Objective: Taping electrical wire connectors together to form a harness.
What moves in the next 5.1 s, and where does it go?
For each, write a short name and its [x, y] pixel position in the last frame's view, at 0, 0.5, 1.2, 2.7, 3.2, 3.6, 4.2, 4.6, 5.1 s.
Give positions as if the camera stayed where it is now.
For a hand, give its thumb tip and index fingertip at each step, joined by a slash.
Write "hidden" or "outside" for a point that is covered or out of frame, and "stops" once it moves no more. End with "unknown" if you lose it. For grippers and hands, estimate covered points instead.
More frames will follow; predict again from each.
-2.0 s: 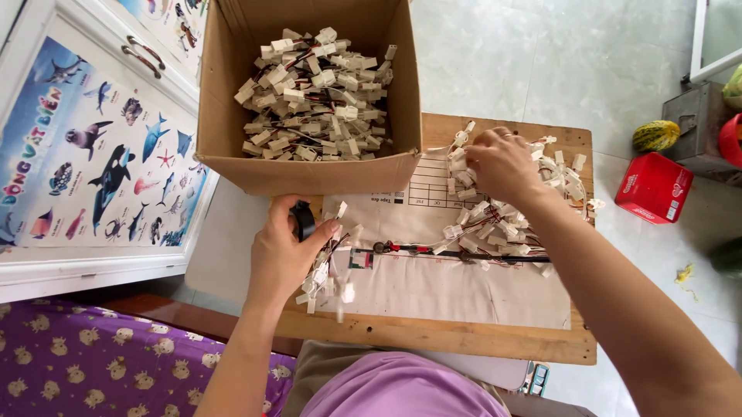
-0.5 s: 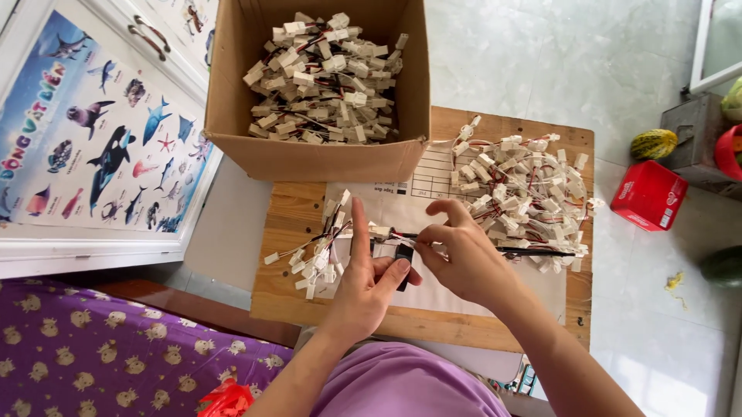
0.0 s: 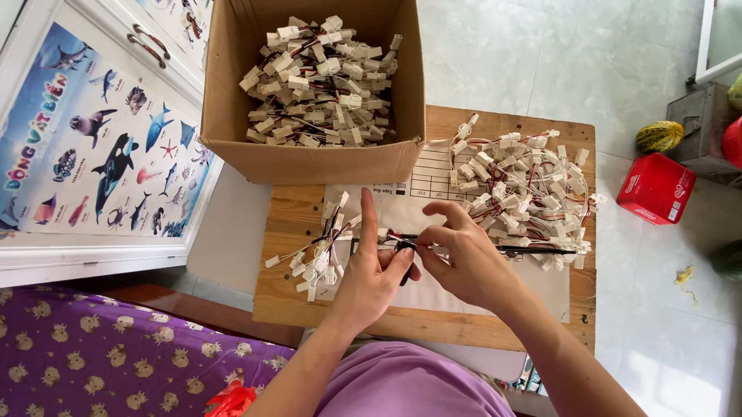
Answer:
black electrical tape roll: [405, 261] [406, 261] [419, 247] [417, 247] [404, 269] [404, 272] [383, 251] [364, 241] [309, 219]
wire lead with white connectors: [410, 240] [416, 241] [416, 276] [422, 276] [420, 261] [423, 264] [417, 269] [389, 267] hidden
left hand: [408, 251]/[360, 191] [403, 245]/[368, 192] [400, 267]/[411, 235] [420, 286]/[420, 262] [413, 277]/[410, 232] [412, 272]/[416, 259] [391, 248]/[385, 230] [385, 247]/[370, 224] [335, 220]/[312, 210]
right hand: [424, 254]/[420, 247] [421, 254]/[419, 244] [433, 284]/[427, 285] [432, 285]/[427, 277] [425, 265]/[416, 248] [427, 269]/[424, 255] [421, 270]/[413, 263] [394, 279]/[384, 266] [451, 181]/[437, 171]

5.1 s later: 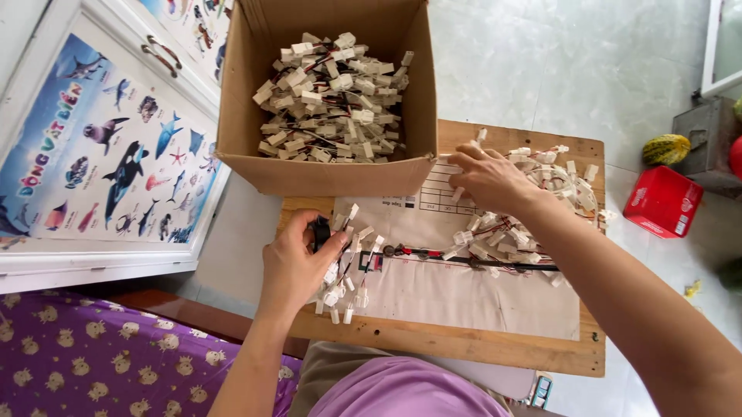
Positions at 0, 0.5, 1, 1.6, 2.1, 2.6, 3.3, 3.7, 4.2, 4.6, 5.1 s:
black electrical tape roll: [319, 235] [322, 234] [331, 253] [410, 277] [416, 275] [421, 273] [444, 282] [456, 301] [446, 276] [424, 278] [419, 261]
wire lead with white connectors: [474, 151] [424, 261] [401, 256] [414, 258] [425, 261] [431, 263] [436, 307] [452, 302] [441, 308] [444, 288] [443, 284]
left hand: [345, 237]/[323, 226] [342, 234]/[329, 223] [348, 256]/[338, 242] [411, 273]/[362, 216] [418, 260]/[370, 207] [419, 291]/[372, 233] [416, 290]/[430, 271] [416, 305]/[444, 310] [405, 259]/[455, 273] [423, 301]/[426, 282] [424, 280]/[414, 273]
right hand: [461, 196]/[446, 186] [432, 245]/[418, 239] [405, 249]/[403, 245] [428, 262]/[428, 257] [431, 275]/[426, 274] [434, 264]/[434, 258] [451, 315]/[441, 312] [465, 296]/[459, 303] [456, 309]/[452, 323] [458, 284]/[442, 286] [441, 285]/[432, 259]

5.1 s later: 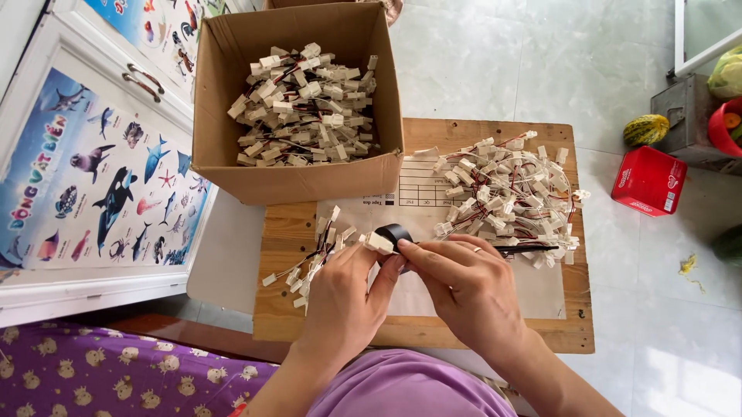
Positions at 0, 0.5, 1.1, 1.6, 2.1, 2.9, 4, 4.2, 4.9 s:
black electrical tape roll: [392, 243] [399, 264] [375, 272] [364, 239] [298, 236] [313, 233] [390, 271] [398, 269] [401, 263]
wire lead with white connectors: [403, 254] [417, 244] [422, 258] [398, 263] hidden hidden hidden hidden hidden
wire lead with white connectors: hidden hidden hidden hidden [446, 161] [389, 237] [397, 247] [402, 247] [408, 246]
left hand: [399, 260]/[389, 255] [412, 269]/[408, 240] [391, 270]/[389, 268] [386, 248]/[366, 224] [329, 239]/[300, 224] [331, 232]/[315, 221] [392, 269]/[343, 213] [397, 263]/[349, 211] [403, 246]/[357, 201]
right hand: [415, 263]/[403, 238] [423, 251]/[422, 240] [434, 263]/[430, 255] [399, 269]/[390, 272] [451, 154]/[441, 150] [392, 239]/[388, 233] [414, 260]/[410, 255] stops

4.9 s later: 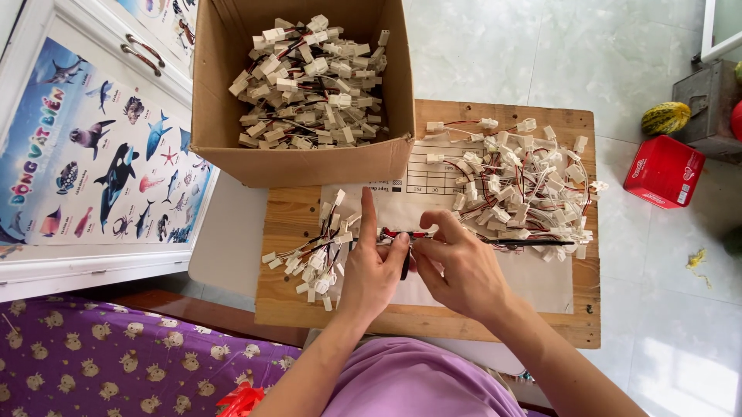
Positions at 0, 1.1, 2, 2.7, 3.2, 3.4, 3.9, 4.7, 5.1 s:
black electrical tape roll: [403, 257] [427, 263] [441, 266] [387, 293] [385, 306] [391, 328] [385, 248] [331, 223] [306, 220]
wire lead with white connectors: [412, 240] [420, 293] [427, 239] [414, 269] [407, 277] [415, 301] [427, 294] [370, 266] hidden
left hand: [406, 239]/[361, 191] [391, 274]/[429, 254] [433, 314]/[431, 283] [414, 323]/[396, 289] [399, 277]/[405, 282] [404, 285]/[412, 294] [399, 266]/[394, 239] [361, 231]/[349, 208] [335, 225]/[313, 205]
right hand: [419, 259]/[413, 252] [442, 302]/[441, 311] [450, 261]/[432, 263] [424, 277]/[409, 257] [415, 278]/[413, 264] [425, 298]/[419, 287] [430, 286]/[419, 269] [418, 230]/[400, 220] [448, 125]/[446, 122]

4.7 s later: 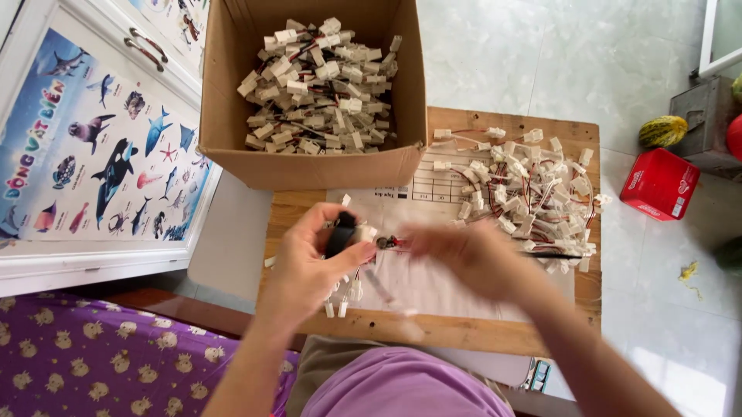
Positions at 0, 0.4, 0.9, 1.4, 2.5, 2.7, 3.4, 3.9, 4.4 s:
black electrical tape roll: [340, 236] [311, 232] [316, 233] [332, 256] [405, 270] [403, 267] [419, 262] [445, 277] [430, 288]
wire lead with white connectors: [468, 132] [456, 133] [395, 241] [392, 247] [418, 254] [418, 253] [424, 300] [435, 303] [444, 295]
left hand: [371, 246]/[357, 221] [341, 237]/[318, 216] [332, 229]/[329, 224] [344, 263]/[336, 230] [411, 255]/[353, 213] [411, 251]/[357, 209] [413, 295]/[410, 271] [381, 248]/[450, 286] [390, 271]/[435, 276]
right hand: [426, 244]/[407, 233] [453, 137]/[450, 133] [411, 248]/[403, 237] [410, 254]/[403, 250] [422, 268]/[419, 259] [422, 273]/[419, 262] [443, 301]/[438, 304] [441, 314]/[438, 311] [454, 296]/[449, 306]

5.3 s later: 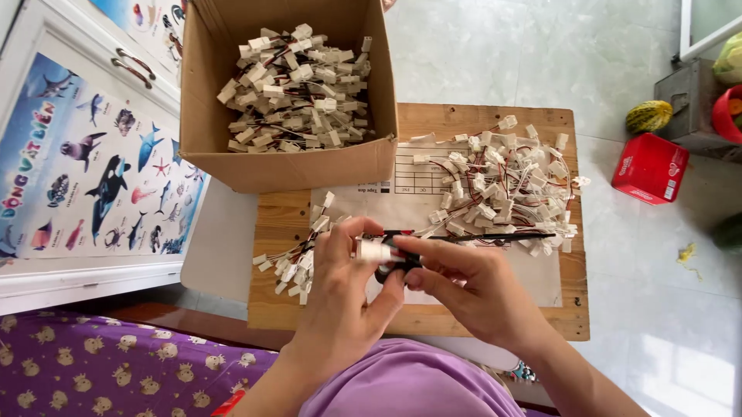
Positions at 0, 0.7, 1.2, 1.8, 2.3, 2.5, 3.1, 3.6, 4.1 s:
black electrical tape roll: [397, 257] [400, 295] [373, 238] [347, 217] [302, 199] [309, 197] [340, 219] [398, 249] [403, 251]
wire lead with white connectors: [408, 258] [415, 266] [412, 266] [383, 266] hidden hidden hidden hidden hidden
wire lead with white connectors: [445, 167] [445, 167] [445, 167] [445, 167] [455, 144] [456, 156] [396, 231] [402, 229] [409, 232]
left hand: [403, 286]/[398, 266] [408, 267]/[417, 269] [391, 251]/[385, 222] [371, 222]/[357, 195] [327, 203]/[301, 184] [334, 202]/[316, 183] [360, 228]/[351, 205] [400, 244]/[346, 191] [405, 236]/[354, 187]
right hand: [417, 274]/[406, 242] [425, 264]/[423, 252] [420, 273]/[412, 259] [388, 256]/[380, 262] [442, 150]/[444, 150] [448, 158]/[440, 154] [401, 237]/[406, 233] [416, 244]/[412, 238] [416, 248]/[414, 240]

